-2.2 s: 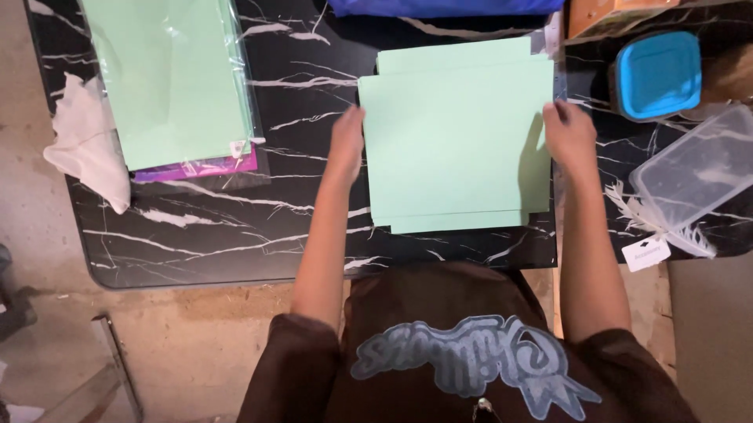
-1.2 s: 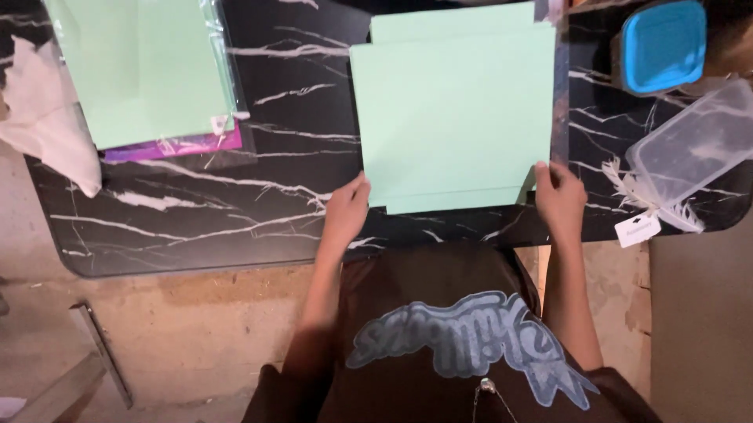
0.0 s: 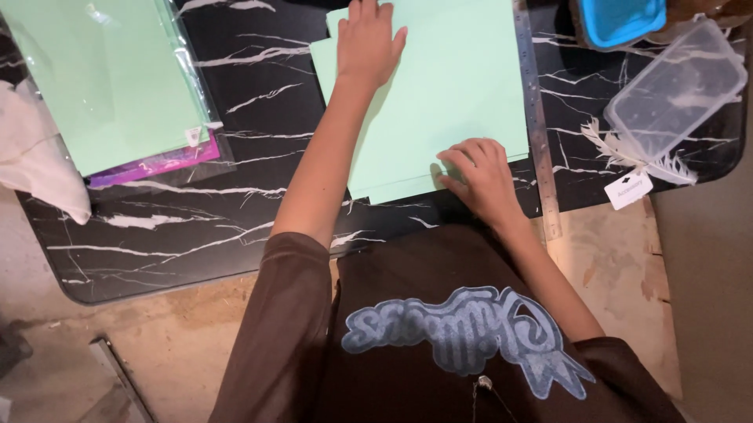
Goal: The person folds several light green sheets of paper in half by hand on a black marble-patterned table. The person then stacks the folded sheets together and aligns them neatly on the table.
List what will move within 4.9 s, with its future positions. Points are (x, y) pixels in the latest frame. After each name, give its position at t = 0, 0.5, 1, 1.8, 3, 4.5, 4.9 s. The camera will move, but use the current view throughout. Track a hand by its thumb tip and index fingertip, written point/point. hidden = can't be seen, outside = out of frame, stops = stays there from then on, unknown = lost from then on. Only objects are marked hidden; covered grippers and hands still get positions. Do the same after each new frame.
stack of folded light green paper sheets: (426, 99) (423, 102) (423, 104) (426, 105) (444, 89) (444, 95) (438, 90)
left hand: (402, 33)/(385, 11) (402, 38)/(387, 14) (406, 36)/(389, 21) (409, 31)/(397, 31) (387, 159)/(346, 143) (376, 192)/(342, 141) (360, 136)/(334, 132)
right hand: (444, 179)/(442, 158) (440, 183)/(438, 164) (440, 185)/(436, 166) (436, 185)/(433, 174) (526, 101)/(543, 79) (533, 155)/(541, 88) (530, 106)/(548, 84)

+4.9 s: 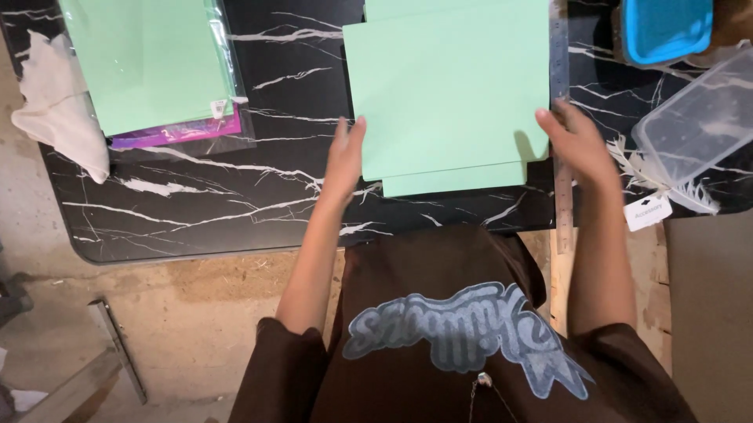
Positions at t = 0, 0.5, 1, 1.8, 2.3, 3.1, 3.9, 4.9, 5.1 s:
stack of folded light green paper sheets: (451, 92) (446, 83) (446, 87) (446, 90) (450, 90) (443, 107) (440, 109) (452, 105) (448, 105)
left hand: (368, 124)/(344, 120) (381, 101)/(344, 99) (381, 47)/(352, 6) (377, 43)/(353, 25) (384, 40)/(356, 12) (426, 23)/(418, 16) (421, 23)/(411, 25) (359, 132)/(335, 107) (342, 138)/(319, 114)
right hand: (537, 118)/(558, 101) (522, 104)/(541, 93) (509, 34)/outside (509, 31)/(532, 2) (508, 31)/(534, 1) (519, 36)/(522, 14) (515, 43)/(517, 21) (540, 107)/(557, 76) (552, 100)/(567, 72)

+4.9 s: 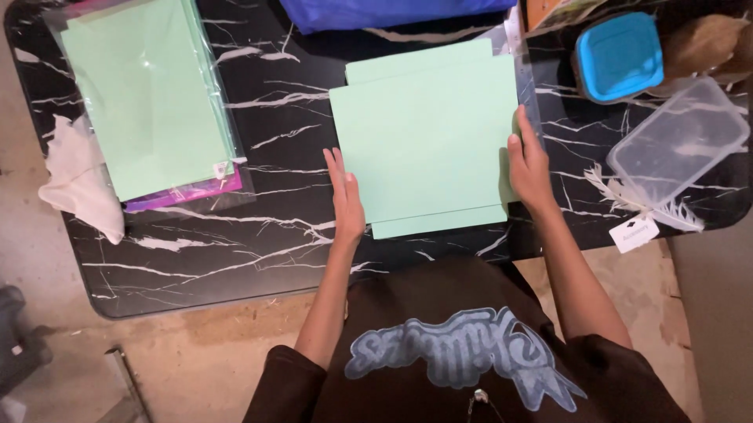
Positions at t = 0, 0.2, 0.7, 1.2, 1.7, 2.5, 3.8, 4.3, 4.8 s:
stack of folded light green paper sheets: (429, 141) (425, 142) (407, 143) (401, 140) (394, 142) (405, 141) (357, 112) stops
left hand: (347, 171)/(324, 148) (332, 176)/(310, 156) (314, 175)/(303, 154) (332, 186)/(325, 168) (343, 188)/(327, 171) (349, 187)/(341, 171) (190, 176)/(164, 150) (193, 171)/(166, 147) (192, 167)/(167, 145)
right hand: (513, 135)/(525, 106) (523, 128)/(534, 102) (523, 130)/(521, 138) (501, 142)/(512, 121) (491, 141)/(503, 136) (510, 165)/(519, 154) (373, 174)/(384, 152) (353, 139)/(360, 111) (354, 163)/(367, 134)

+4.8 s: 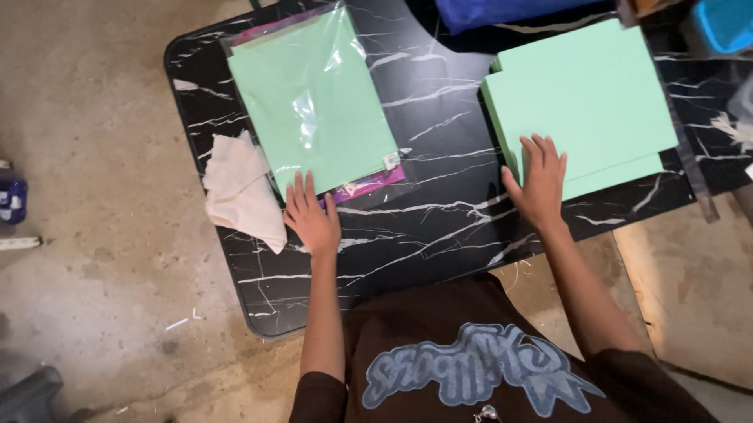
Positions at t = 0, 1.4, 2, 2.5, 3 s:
stack of folded light green paper sheets: (579, 112) (579, 112) (564, 112) stops
left hand: (328, 195)/(308, 173) (428, 196)/(423, 177) (495, 177)/(486, 175) (496, 167)/(480, 165) (473, 172)/(469, 160)
right hand: (504, 172)/(523, 140) (670, 120)/(667, 125) (665, 130)/(648, 143) (652, 136)/(639, 150) (654, 126)/(635, 140)

